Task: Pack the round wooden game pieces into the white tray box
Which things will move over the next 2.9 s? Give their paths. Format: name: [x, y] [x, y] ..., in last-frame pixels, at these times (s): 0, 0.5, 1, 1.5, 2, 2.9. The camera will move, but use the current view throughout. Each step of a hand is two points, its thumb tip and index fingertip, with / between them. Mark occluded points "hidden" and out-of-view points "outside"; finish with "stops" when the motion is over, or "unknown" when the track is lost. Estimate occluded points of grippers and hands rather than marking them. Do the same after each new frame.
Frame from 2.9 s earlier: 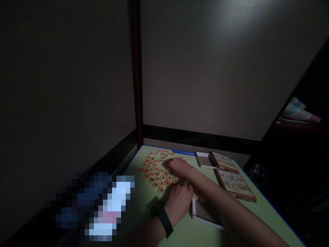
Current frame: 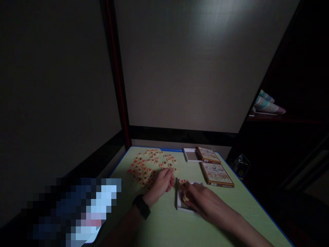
left hand: [175, 166]/[173, 179] [175, 185]/[175, 195] [176, 188]/[175, 199] stops
right hand: [187, 199]/[185, 197] [192, 203]/[187, 203] [187, 203]/[186, 205] [188, 199]/[185, 200] [186, 202]/[179, 201] [185, 199]/[181, 197]

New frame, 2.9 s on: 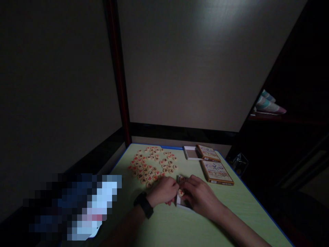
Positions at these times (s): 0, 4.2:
right hand: [185, 195]/[182, 193] [175, 154]/[170, 155]

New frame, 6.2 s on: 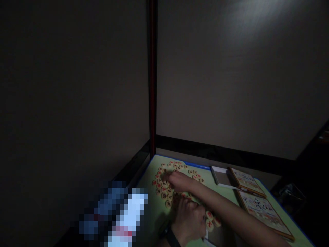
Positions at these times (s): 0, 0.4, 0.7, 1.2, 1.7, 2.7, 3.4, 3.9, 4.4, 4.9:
round wooden game piece: hidden [176, 182] [176, 178] [199, 193] [222, 234] [215, 228] hidden hidden hidden hidden
round wooden game piece: hidden hidden hidden hidden [203, 200] hidden [207, 206] [219, 225] [218, 229] [215, 226]
left hand: [199, 221]/[201, 219] [198, 220]/[201, 218] [197, 210]/[199, 209] [199, 189]/[200, 188] [210, 205]/[206, 198] [202, 204]/[205, 207] [221, 227]/[213, 206] [220, 220]/[210, 209] [203, 223]/[199, 223] [203, 229]/[202, 225]
right hand: [172, 185]/[163, 183] [180, 183]/[175, 184] [182, 181]/[176, 182] [204, 197]/[196, 194] [228, 237]/[220, 240] [224, 236]/[218, 235] [221, 227]/[208, 212] [218, 232]/[213, 222] [218, 240]/[218, 231] [216, 234]/[217, 229]

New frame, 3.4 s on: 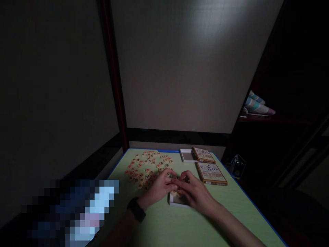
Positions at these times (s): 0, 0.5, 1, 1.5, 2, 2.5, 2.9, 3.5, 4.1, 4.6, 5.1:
round wooden game piece: [170, 176] [179, 187] [181, 193] [179, 192] [180, 193] hidden hidden hidden hidden hidden [180, 193]
left hand: [180, 187]/[176, 176] [179, 183]/[174, 179] [169, 192]/[166, 193] [170, 196]/[168, 193] [170, 196]/[169, 195] [167, 184]/[166, 188] [135, 168]/[135, 171] [138, 174]/[138, 174] [138, 172]/[139, 173] [149, 169]/[148, 169] [146, 171]/[151, 169]
right hand: [181, 189]/[171, 180] [178, 192]/[175, 187] [181, 201]/[182, 195] [181, 198]/[181, 194] [180, 197]/[181, 194] [180, 190]/[184, 194] [184, 184]/[186, 190] stops

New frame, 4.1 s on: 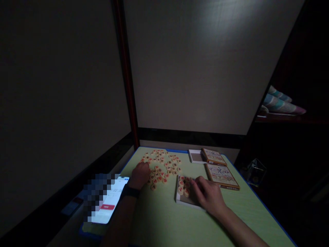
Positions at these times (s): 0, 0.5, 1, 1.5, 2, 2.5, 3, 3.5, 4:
round wooden game piece: hidden hidden hidden hidden [178, 172] [192, 183] [190, 194] [183, 197] [184, 198]
round wooden game piece: hidden hidden hidden hidden [175, 173] [182, 178] hidden hidden hidden
left hand: [148, 169]/[148, 170] [157, 167]/[157, 167] [155, 168]/[159, 168] [156, 168]/[156, 168] [176, 174]/[179, 170] [183, 180]/[187, 176] [178, 181]/[176, 184] [177, 202]/[176, 203] [177, 203]/[176, 203]
right hand: [193, 182]/[195, 188] [192, 182]/[194, 189] [193, 182]/[195, 189] [193, 181]/[196, 188] [191, 177]/[192, 179] [192, 181]/[189, 178] [194, 197]/[188, 198] [189, 199]/[180, 198] [195, 203]/[184, 205]

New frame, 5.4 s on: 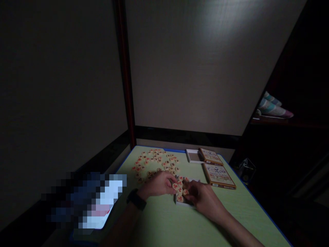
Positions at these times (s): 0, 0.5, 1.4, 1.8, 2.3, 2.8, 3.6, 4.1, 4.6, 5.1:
round wooden game piece: [175, 186] [179, 185] [183, 191] [181, 192] [181, 192] [183, 192] [185, 193] stops
round wooden game piece: hidden hidden hidden hidden hidden hidden [164, 172] [164, 173] [180, 177] [193, 201]
left hand: [176, 195]/[177, 186] [180, 193]/[180, 184] [174, 194]/[172, 196] [174, 197]/[173, 198] [174, 197]/[174, 198] [154, 166]/[154, 169] [155, 167]/[154, 170] [159, 178]/[161, 176] [162, 182]/[165, 182] [170, 195]/[172, 197]
right hand: [189, 195]/[186, 193] [187, 193]/[186, 190] [185, 197]/[182, 197] [186, 199]/[178, 194] [189, 201]/[179, 194] [187, 177]/[183, 178] [168, 174]/[166, 176] [167, 178]/[165, 178] [182, 179]/[179, 180] [199, 200]/[194, 204]

